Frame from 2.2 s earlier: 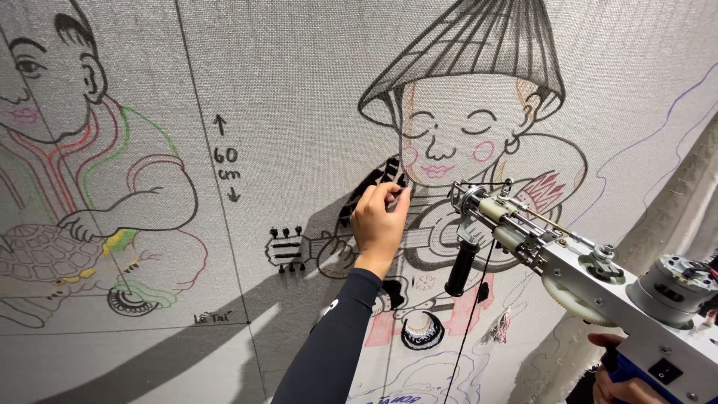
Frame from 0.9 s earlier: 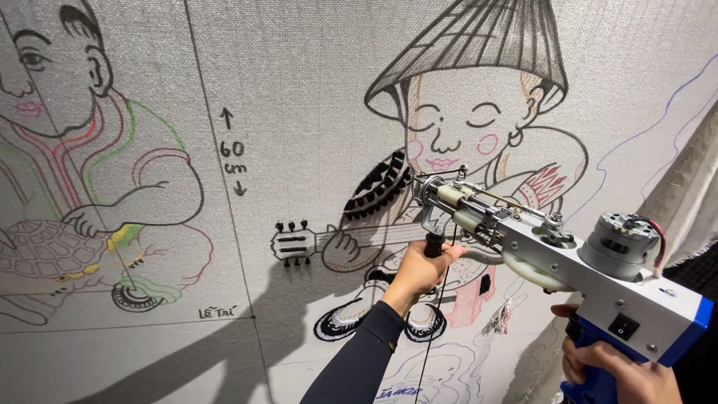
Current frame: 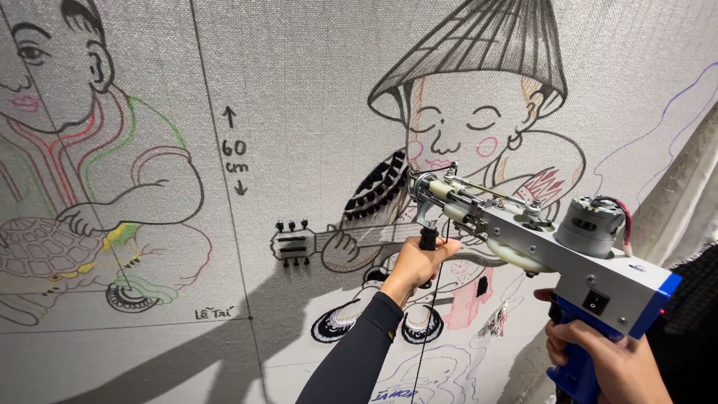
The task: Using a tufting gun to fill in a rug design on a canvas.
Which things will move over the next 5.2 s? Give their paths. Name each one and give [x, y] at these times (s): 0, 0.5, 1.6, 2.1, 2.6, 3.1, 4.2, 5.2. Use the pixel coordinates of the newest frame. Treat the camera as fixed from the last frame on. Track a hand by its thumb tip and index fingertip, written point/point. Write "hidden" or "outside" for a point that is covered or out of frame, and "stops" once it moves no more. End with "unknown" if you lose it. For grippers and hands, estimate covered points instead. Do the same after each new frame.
blue and silver tufting gun: [542, 249] [511, 247] [583, 275] [434, 301] [393, 319] [391, 321] [404, 309] [429, 329]
left hand: [459, 246]/[449, 257] [446, 230]/[440, 238] [474, 249]/[474, 255] [364, 301]/[369, 311] [332, 318]/[335, 327] [336, 320]/[337, 331] [334, 322]/[332, 327] [362, 332]/[360, 327]
right hand: [556, 330]/[550, 300] [515, 315]/[516, 300] [606, 332]/[561, 313] [487, 213]/[464, 206] [392, 213]/[400, 173] [418, 214]/[426, 180] [434, 335]/[429, 325] [458, 359]/[449, 353]

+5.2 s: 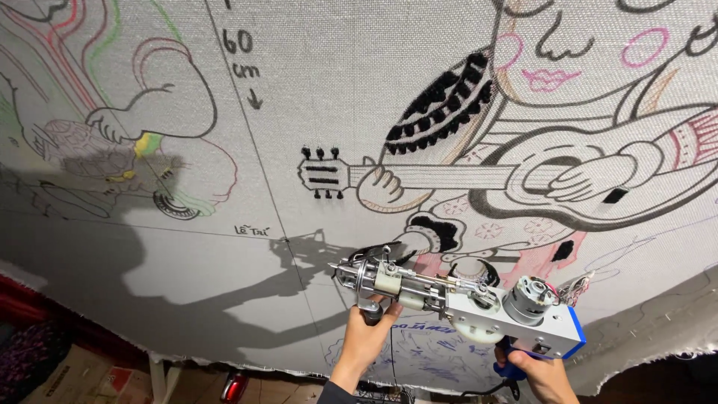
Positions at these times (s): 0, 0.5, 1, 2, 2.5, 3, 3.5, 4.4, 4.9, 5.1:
blue and silver tufting gun: [485, 314] [617, 326] outside hidden hidden hidden hidden hidden hidden hidden
left hand: [400, 304]/[400, 295] [491, 283]/[485, 277] [704, 192]/[669, 186] unknown

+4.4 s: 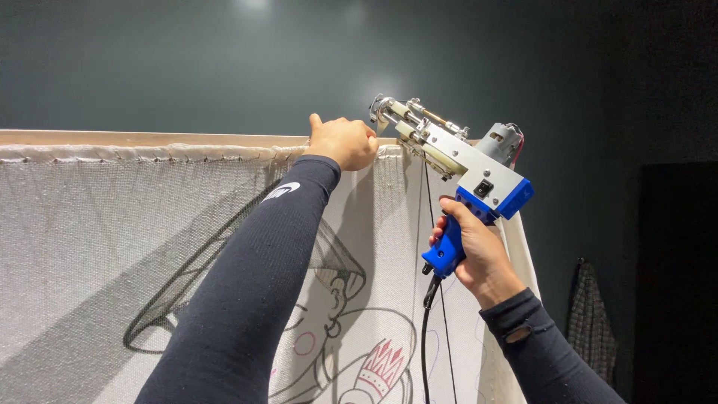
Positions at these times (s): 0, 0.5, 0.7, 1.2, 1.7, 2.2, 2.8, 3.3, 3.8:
blue and silver tufting gun: [460, 155] [455, 161] [453, 166] [448, 168] [451, 172] [450, 172] [447, 167] [450, 174] [436, 225]
left hand: [368, 140]/[374, 145] [368, 144]/[372, 147] [370, 144]/[374, 144] [370, 144]/[368, 151] [372, 155]/[370, 157] [372, 161]/[368, 160] [370, 159]/[366, 156] [391, 159]/[385, 134] outside
right hand: [445, 202]/[443, 206] [437, 213]/[434, 208] [431, 219]/[428, 210] [426, 220]/[426, 213] [429, 223]/[426, 217] [429, 225]/[425, 220] [426, 223]/[420, 219] [424, 251]/[419, 249] outside

